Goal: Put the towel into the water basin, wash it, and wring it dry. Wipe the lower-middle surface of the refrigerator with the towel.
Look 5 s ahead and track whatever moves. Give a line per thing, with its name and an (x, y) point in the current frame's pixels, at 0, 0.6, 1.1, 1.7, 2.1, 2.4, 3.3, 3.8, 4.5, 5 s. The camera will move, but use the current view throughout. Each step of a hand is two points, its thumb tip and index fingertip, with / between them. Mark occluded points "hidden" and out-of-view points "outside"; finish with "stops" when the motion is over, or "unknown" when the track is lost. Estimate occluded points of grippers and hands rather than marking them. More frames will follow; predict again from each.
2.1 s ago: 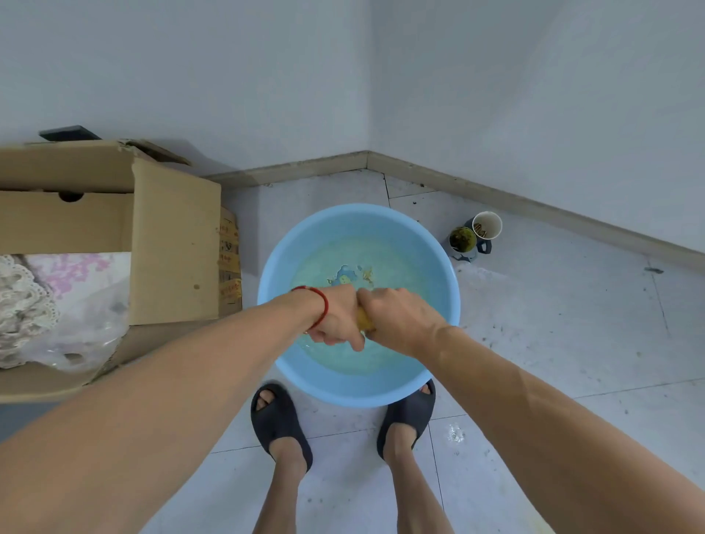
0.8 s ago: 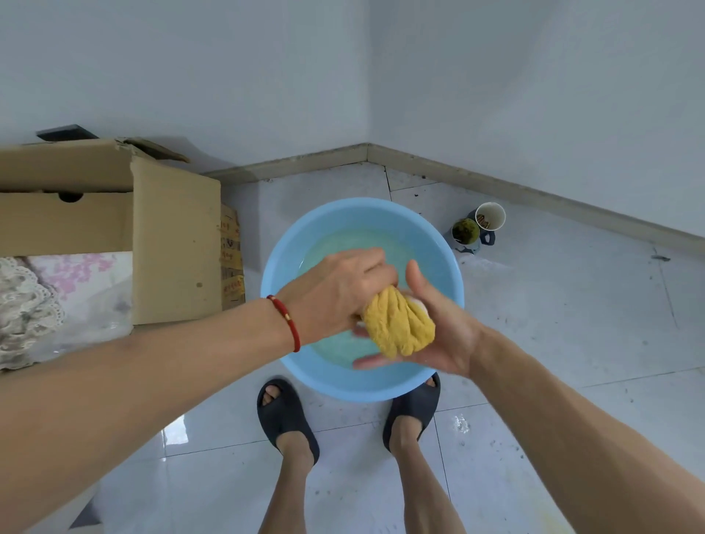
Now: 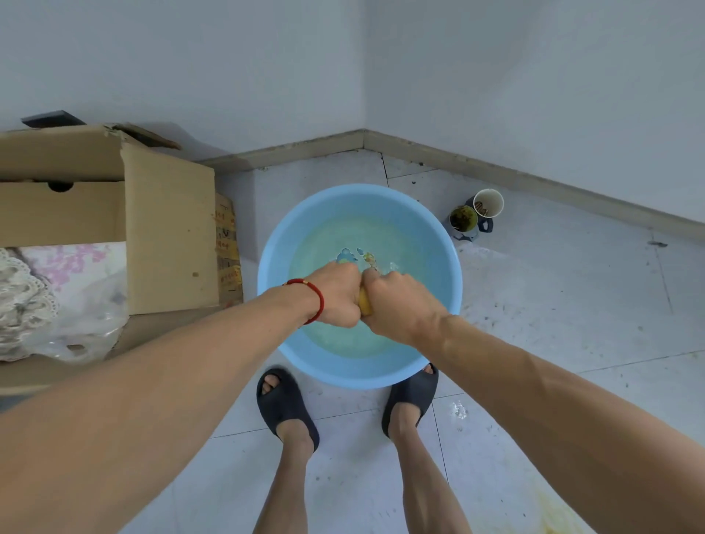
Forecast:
yellow towel with white trim: (363, 301) (370, 323) (360, 321) (357, 306) (380, 322) hidden hidden hidden hidden hidden
left hand: (337, 308)/(342, 308) (351, 278)/(373, 278) (338, 303)/(344, 301) (338, 317)/(338, 320) (400, 367)/(381, 326) unknown
right hand: (367, 302)/(372, 289) (355, 359)/(337, 337) (353, 355)/(354, 352) (373, 304)/(361, 278) (387, 361)/(397, 306) unknown

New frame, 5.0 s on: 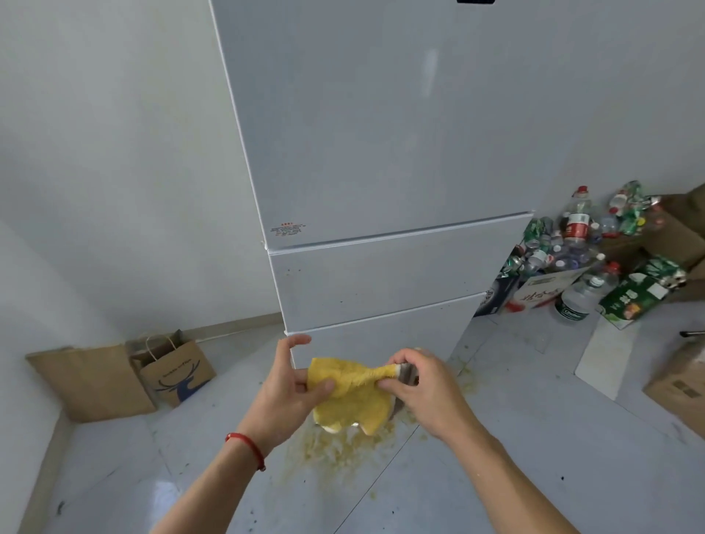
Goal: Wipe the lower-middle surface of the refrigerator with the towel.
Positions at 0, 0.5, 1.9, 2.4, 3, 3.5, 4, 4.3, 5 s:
yellow towel with white trim: (352, 394) (422, 334) (312, 272) (341, 245) (508, 237) (361, 269) (352, 280) (445, 264) (445, 286)
left hand: (331, 382)/(316, 345) (385, 297)/(379, 311) (263, 290)/(268, 272) (334, 280)/(337, 262) (401, 268)/(406, 246) (294, 322)/(291, 299) (329, 312)/(331, 290) (371, 302)/(375, 281) (299, 328)/(280, 307)
right hand: (378, 385)/(386, 374) (471, 289)/(423, 304) (298, 289)/(291, 265) (309, 277)/(310, 248) (496, 235)/(528, 214) (335, 281)/(348, 255) (330, 298)/(332, 277) (424, 274)/(441, 247) (426, 287)/(455, 272)

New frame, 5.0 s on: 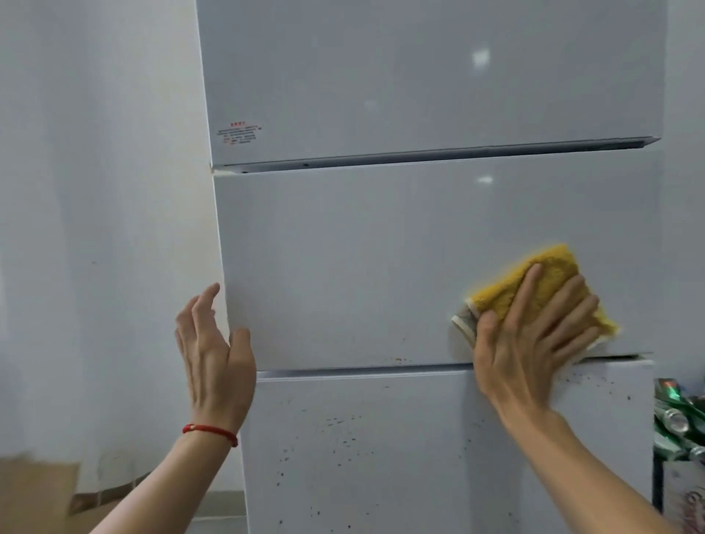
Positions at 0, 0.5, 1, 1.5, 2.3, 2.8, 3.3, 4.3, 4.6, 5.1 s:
yellow towel with white trim: (534, 303) (272, 326) (268, 329) (490, 325) (421, 294) (306, 328) (616, 277) (576, 271) (289, 316) outside
left hand: (238, 332)/(220, 288) (176, 336)/(185, 319) (223, 353)/(210, 319) (355, 373)/(365, 316) (189, 385)/(187, 380) (251, 341)/(233, 357) (298, 346)/(293, 351) (349, 348)/(361, 313) (218, 454)/(229, 405) unknown
right hand: (495, 309)/(546, 272) (246, 357)/(233, 303) (255, 371)/(222, 335) (468, 352)/(457, 308) (379, 308)/(409, 259) (300, 362)/(273, 313) (574, 277)/(628, 244) (544, 281)/(572, 245) (274, 344)/(266, 304) outside

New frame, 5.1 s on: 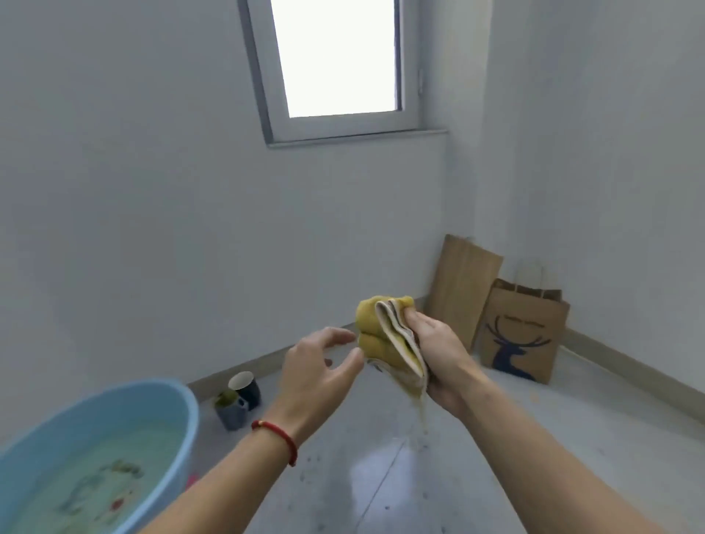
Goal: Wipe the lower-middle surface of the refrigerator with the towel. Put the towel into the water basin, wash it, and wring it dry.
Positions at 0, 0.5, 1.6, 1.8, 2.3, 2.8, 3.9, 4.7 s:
yellow towel with white trim: (390, 339) (166, 447) (52, 452) (101, 479) (110, 481) (111, 489) (107, 489) (114, 497)
left hand: (363, 347)/(361, 332) (174, 436)/(179, 424) outside (43, 525)/(42, 529) (104, 505)/(64, 504) (102, 457)/(114, 470) (57, 486)/(64, 498) (68, 493)/(60, 514)
right hand: (409, 309)/(383, 316) (172, 410)/(140, 432) (75, 425)/(86, 431) (126, 454)/(133, 456) (122, 487)/(148, 454) (86, 457)/(110, 474) (111, 469)/(130, 460) (140, 460)/(157, 453)

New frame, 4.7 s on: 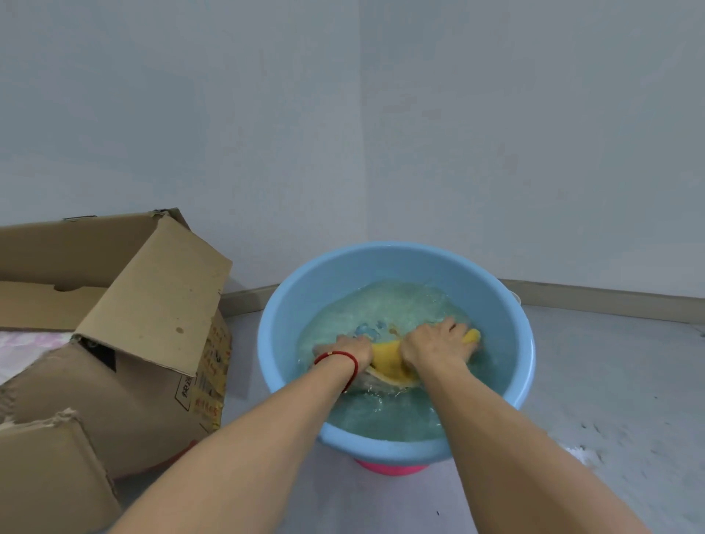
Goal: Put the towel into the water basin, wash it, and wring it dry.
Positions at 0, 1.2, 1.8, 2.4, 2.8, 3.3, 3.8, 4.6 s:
yellow towel with white trim: (391, 361) (384, 364) (388, 291) (398, 287) (419, 314) (392, 341) (403, 329) (383, 341)
left hand: (359, 333)/(343, 344) (381, 324)/(387, 339) (409, 242)/(412, 230) (421, 342)/(407, 333) (400, 315)/(392, 308) (360, 339)/(374, 336) (376, 315)/(378, 317) (387, 367)/(387, 360)
right hand: (426, 341)/(433, 340) (382, 310)/(385, 326) (405, 310)/(380, 248) (398, 283)/(385, 263) (416, 258)/(383, 305) (397, 375)/(403, 365) (401, 305)/(390, 325) (397, 361)/(389, 326)

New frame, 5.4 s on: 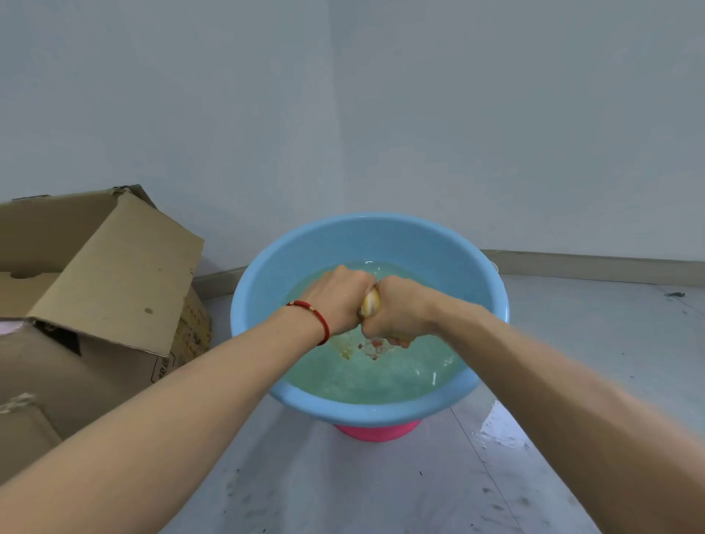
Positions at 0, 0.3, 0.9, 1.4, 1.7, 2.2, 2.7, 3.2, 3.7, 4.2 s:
yellow towel with white trim: (370, 303) (375, 304) (386, 306) (365, 310) (364, 304) (364, 296) (427, 262) outside outside outside
left hand: (351, 304)/(359, 301) (362, 338)/(362, 327) (383, 275)/(382, 271) (348, 313)/(343, 315) (352, 326)/(348, 317) (367, 330)/(358, 315) (401, 266)/(406, 228) outside outside unknown
right hand: (377, 332)/(384, 332) (375, 324)/(363, 262) (367, 286)/(333, 303) (371, 322)/(371, 315) (379, 303)/(364, 281) (379, 291)/(368, 271) (436, 262)/(430, 272) outside outside outside

